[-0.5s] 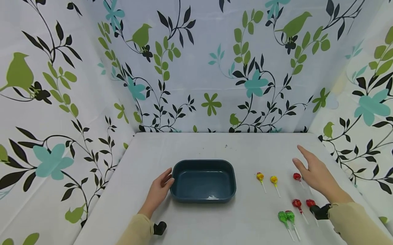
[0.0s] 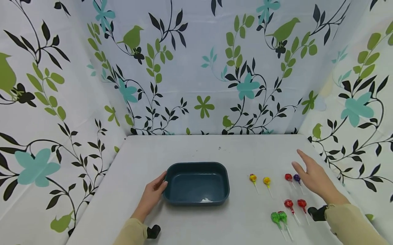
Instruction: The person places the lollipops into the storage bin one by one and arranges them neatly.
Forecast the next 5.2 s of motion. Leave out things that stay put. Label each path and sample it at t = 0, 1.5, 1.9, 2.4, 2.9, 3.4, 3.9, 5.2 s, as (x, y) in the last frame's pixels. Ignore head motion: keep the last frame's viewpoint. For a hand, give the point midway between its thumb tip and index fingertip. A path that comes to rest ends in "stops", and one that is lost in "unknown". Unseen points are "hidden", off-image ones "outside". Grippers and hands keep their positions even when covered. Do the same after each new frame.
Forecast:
purple lollipop: (298, 180) (298, 180) (301, 181) (294, 170) (259, 159) (217, 161) (192, 171) (174, 184)
right hand: (290, 156) (292, 176) (295, 177) (289, 167) (255, 157) (215, 158) (187, 168) (171, 180)

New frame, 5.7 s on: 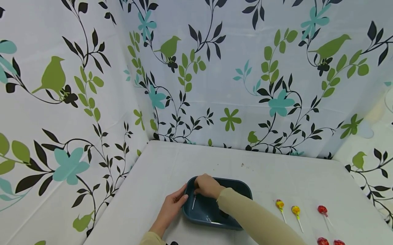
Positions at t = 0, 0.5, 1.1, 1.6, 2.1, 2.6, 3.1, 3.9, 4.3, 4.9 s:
red lollipop: (323, 212) (323, 212) (323, 212) (323, 212) (323, 212) (323, 212) (324, 210) (309, 193) (279, 181) (222, 185)
right hand: (192, 192) (193, 188) (262, 164) (347, 180) (334, 192) (318, 202) (315, 206) (302, 190) (274, 178) (217, 181)

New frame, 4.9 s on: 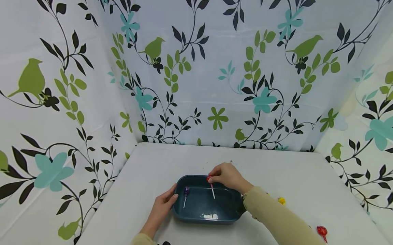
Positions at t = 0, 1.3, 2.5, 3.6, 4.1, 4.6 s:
red lollipop: (211, 182) (192, 192) stops
right hand: (206, 179) (189, 189) (217, 168) (333, 215) (317, 224) (316, 221)

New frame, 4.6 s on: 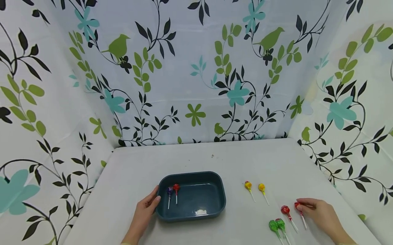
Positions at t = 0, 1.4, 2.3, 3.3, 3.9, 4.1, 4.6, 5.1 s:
red lollipop: (300, 208) (195, 179) (184, 191) stops
right hand: (292, 203) (189, 176) (178, 188) (178, 190) (181, 180) (196, 167) (271, 149) (293, 181)

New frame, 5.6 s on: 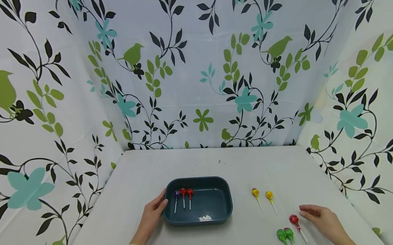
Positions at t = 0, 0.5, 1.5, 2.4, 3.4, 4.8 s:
red lollipop: (295, 221) (294, 222) (246, 181) (197, 193) stops
right hand: (294, 210) (285, 218) (240, 178) (191, 190) (189, 193) (194, 180)

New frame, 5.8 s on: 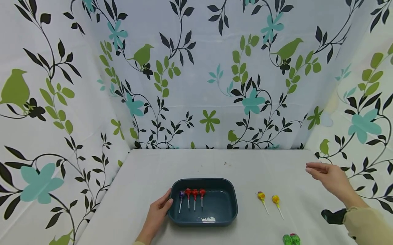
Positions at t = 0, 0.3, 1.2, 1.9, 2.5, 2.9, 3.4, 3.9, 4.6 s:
yellow lollipop: (276, 201) (276, 201) (276, 200) (276, 190) (247, 177) (225, 178) (208, 193) (208, 201) (206, 203)
right hand: (302, 167) (290, 179) (269, 197) (270, 187) (242, 175) (220, 175) (204, 191) (204, 200) (202, 201)

